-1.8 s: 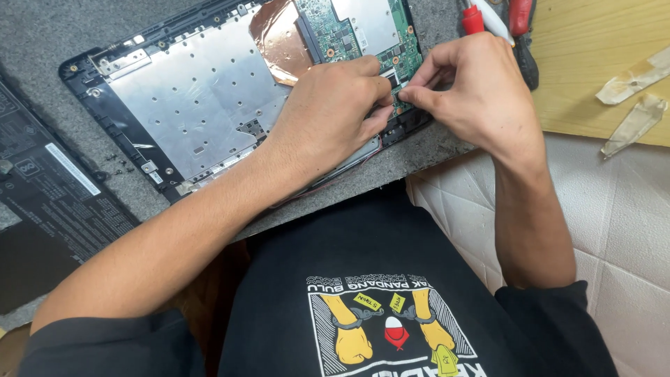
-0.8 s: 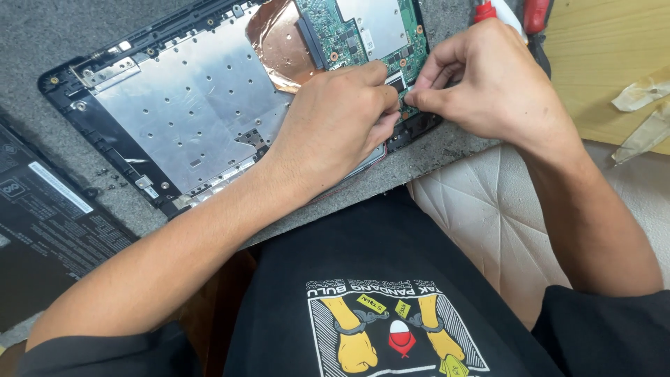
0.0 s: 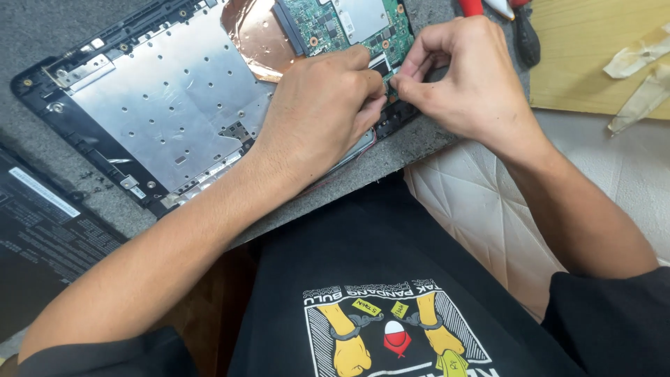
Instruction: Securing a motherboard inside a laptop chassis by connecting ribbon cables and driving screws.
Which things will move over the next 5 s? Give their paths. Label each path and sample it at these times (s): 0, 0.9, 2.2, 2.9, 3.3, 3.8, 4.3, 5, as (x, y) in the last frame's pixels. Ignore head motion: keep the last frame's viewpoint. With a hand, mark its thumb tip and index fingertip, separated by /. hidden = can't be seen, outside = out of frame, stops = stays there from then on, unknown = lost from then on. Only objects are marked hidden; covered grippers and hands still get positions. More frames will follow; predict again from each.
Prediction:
left hand: (379, 101)/(360, 107) (397, 93)/(383, 90) (395, 76)/(398, 73) (392, 81)/(400, 66) (388, 81)/(401, 54) (386, 84)/(402, 48) (387, 84)/(404, 42) (383, 102)/(373, 101)
right hand: (405, 82)/(405, 87) (416, 79)/(423, 75) (413, 84)/(414, 80) (409, 78)/(406, 76) (406, 80)/(406, 87) (399, 77)/(407, 80) (404, 83)/(405, 85) (401, 73)/(412, 75)

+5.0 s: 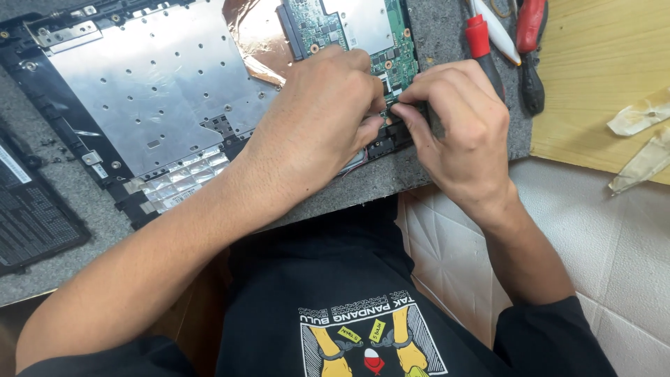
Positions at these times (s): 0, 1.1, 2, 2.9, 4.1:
left hand: (377, 123)/(366, 121) (383, 119)/(369, 119) (396, 90)/(384, 108) (394, 99)/(384, 102) (405, 109)/(391, 109)
right hand: (397, 95)/(407, 98) (401, 93)/(398, 99) (408, 100)/(415, 99) (424, 110)/(420, 117) (423, 114)/(420, 121)

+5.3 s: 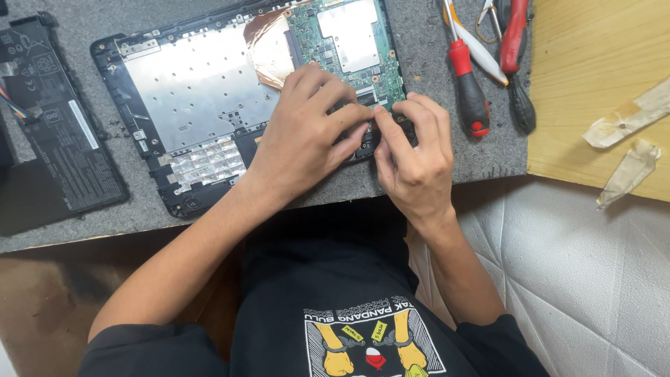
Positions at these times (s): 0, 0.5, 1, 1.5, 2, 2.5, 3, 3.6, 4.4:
large red and black screwdriver: (461, 60) (461, 60) (461, 60) (461, 60) (461, 60) (461, 60) (461, 60) (464, 64) (494, 58)
open laptop chassis with motherboard: (251, 99) (251, 99) (251, 99) (251, 99) (251, 99) (251, 99) (251, 99) (251, 99) (273, 102)
left hand: (369, 119)/(367, 112) (358, 126)/(369, 110) (371, 159)/(372, 90) (370, 151)/(366, 77) (359, 99)/(368, 67) (348, 70)/(353, 65) (336, 68)/(348, 59) (130, 114)/(116, 71) (314, 182)/(302, 118)
right hand: (392, 128)/(378, 107) (430, 121)/(429, 104) (426, 130)/(420, 121) (497, 71)/(491, 63) (502, 81)/(504, 74) (483, 70)/(478, 75) (479, 66)/(476, 72) (467, 78)/(481, 60) (518, 68)/(517, 62)

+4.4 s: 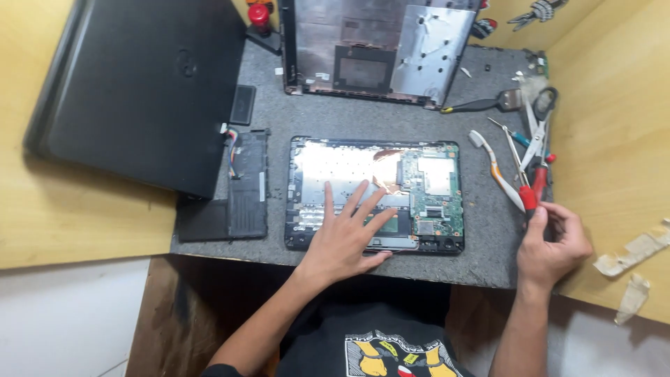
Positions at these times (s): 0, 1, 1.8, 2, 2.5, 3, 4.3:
large red and black screwdriver: (528, 199) (515, 191) (547, 200) (547, 198) (540, 205) (518, 202) (496, 207)
left hand: (392, 254)/(395, 209) (395, 254)/(394, 208) (398, 252)/(403, 211) (400, 250)/(406, 212) (402, 243)/(415, 227) (390, 244)/(413, 238) (419, 215)/(415, 215)
right hand: (545, 208)/(544, 204) (513, 203)/(526, 200) (550, 208)/(554, 215) (552, 208)/(556, 214) (554, 216)/(556, 221) (551, 210)/(538, 226) (544, 205)/(545, 206)

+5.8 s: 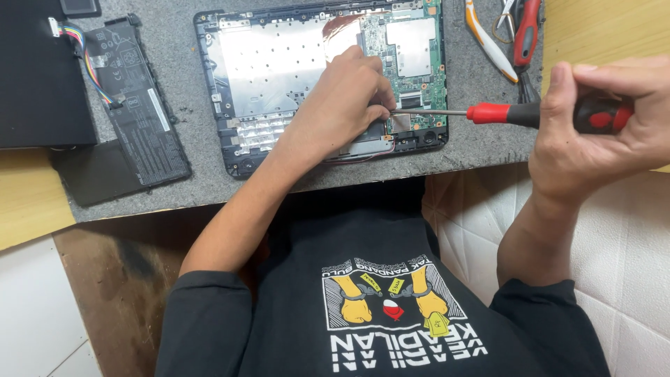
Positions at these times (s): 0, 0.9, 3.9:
large red and black screwdriver: (490, 113) (431, 84) (466, 99)
left hand: (387, 114)/(388, 110) (424, 105)/(421, 107) (472, 115)/(479, 89)
right hand: (570, 50)/(588, 71) (417, 92)/(454, 40) (501, 87)/(478, 87)

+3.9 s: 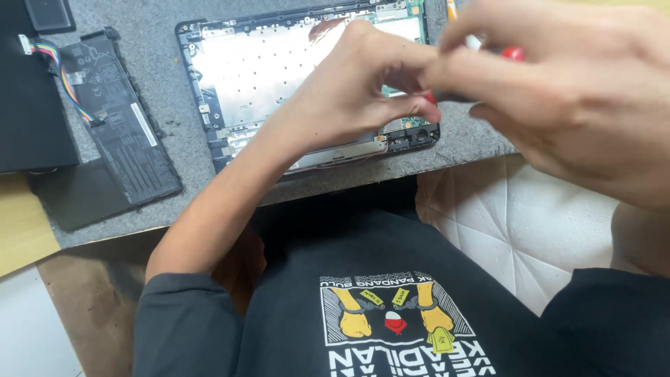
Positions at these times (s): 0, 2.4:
left hand: (451, 109)/(456, 83) (180, 131)/(167, 127)
right hand: (478, 80)/(456, 81) outside

